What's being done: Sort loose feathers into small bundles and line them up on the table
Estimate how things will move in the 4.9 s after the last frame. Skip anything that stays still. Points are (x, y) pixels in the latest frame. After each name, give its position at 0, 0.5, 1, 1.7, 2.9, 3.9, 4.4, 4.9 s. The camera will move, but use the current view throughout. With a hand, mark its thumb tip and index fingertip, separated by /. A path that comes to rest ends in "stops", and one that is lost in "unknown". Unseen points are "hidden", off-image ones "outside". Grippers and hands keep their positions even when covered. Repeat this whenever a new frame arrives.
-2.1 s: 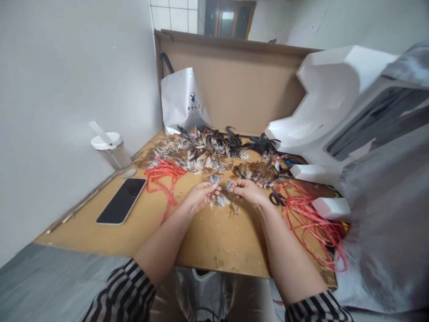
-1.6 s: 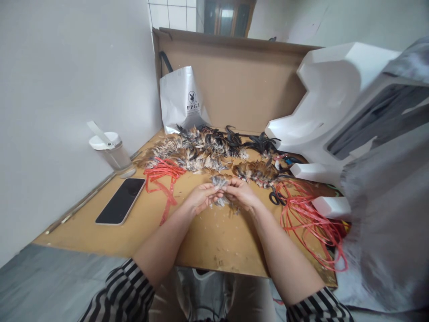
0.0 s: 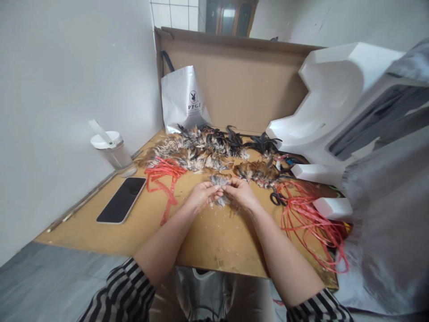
small bundle of grey-brown feathers: (217, 181) (218, 180) (220, 180) (220, 179) (215, 177) (207, 175) (209, 176) (216, 179)
left hand: (220, 187)/(220, 189) (222, 188)/(220, 189) (223, 189)/(224, 189) (223, 189)/(222, 191) (218, 185)/(219, 184) (213, 181)/(214, 180) (215, 183)/(215, 182) (219, 187)/(221, 187)
right hand: (222, 187)/(224, 187) (224, 185)/(224, 186) (224, 184)/(226, 185) (224, 185)/(226, 187) (221, 186)/(221, 179) (234, 187)/(232, 187) (231, 180)/(231, 183) (224, 183)/(225, 185)

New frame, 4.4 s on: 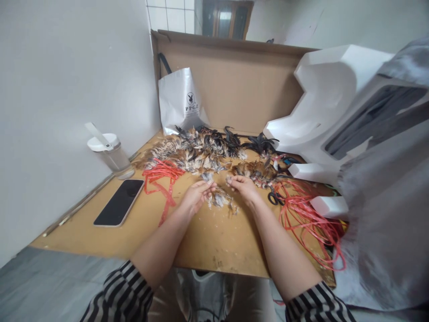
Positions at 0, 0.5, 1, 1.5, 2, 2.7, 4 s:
left hand: (212, 183)/(213, 183) (217, 188)/(218, 187) (219, 189)/(220, 190) (211, 182)/(211, 184) (209, 181)/(210, 182) (213, 185)/(214, 184) (218, 188)/(219, 189)
right hand: (228, 181)/(229, 183) (222, 184)/(223, 186) (220, 184)/(222, 186) (230, 186)/(228, 187) (229, 184)/(228, 186) (231, 179)/(229, 179) (221, 184)/(222, 186)

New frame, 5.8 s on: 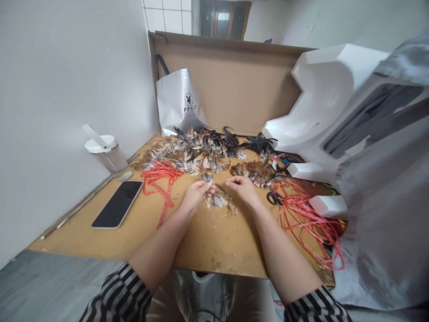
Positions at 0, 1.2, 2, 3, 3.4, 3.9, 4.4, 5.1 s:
right hand: (226, 184)/(226, 185) (219, 184)/(220, 187) (217, 191)/(211, 186) (220, 185)/(220, 184) (214, 185)/(214, 186) (214, 187)/(216, 186) (216, 185)/(218, 187) (214, 191)/(215, 193)

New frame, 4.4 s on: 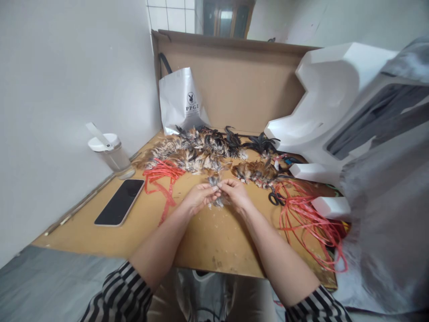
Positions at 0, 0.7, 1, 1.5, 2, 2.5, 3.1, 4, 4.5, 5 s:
small bundle of grey-brown feathers: (213, 180) (204, 175) (196, 171) (207, 177) (202, 174) (208, 177) (213, 180) (215, 180) (213, 179) (196, 171)
left hand: (218, 189)/(220, 189) (210, 181)/(212, 181) (202, 176)/(203, 174) (213, 186)/(214, 186) (209, 181)/(210, 180) (215, 184)/(216, 184) (218, 189)/(220, 191) (220, 189)/(219, 190) (220, 189)/(219, 191) (203, 176)/(203, 178)
right hand: (219, 184)/(220, 187) (216, 190)/(217, 192) (221, 189)/(221, 193) (228, 196)/(227, 197) (227, 182)/(227, 184) (220, 182)/(222, 183) (221, 185)/(224, 188) (219, 184)/(222, 187) (219, 183)/(221, 185) (217, 203)/(218, 206)

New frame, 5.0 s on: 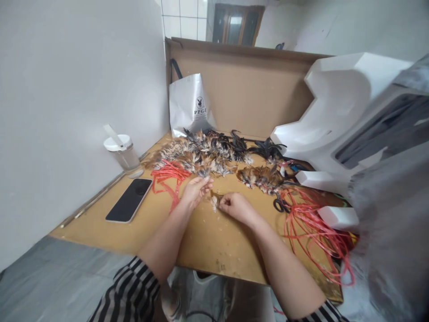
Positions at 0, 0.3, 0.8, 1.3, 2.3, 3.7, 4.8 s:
small bundle of grey-brown feathers: (202, 174) (205, 174) (215, 180) (217, 181) (218, 181) (218, 182) (215, 179)
left hand: (209, 179)/(209, 180) (211, 180)/(211, 181) (219, 188)/(220, 189) stops
right hand: (222, 206)/(223, 209) (225, 209)/(224, 211) (229, 185)/(229, 187) (224, 186)/(225, 187) (227, 187)/(227, 189) (230, 187)/(230, 190) unknown

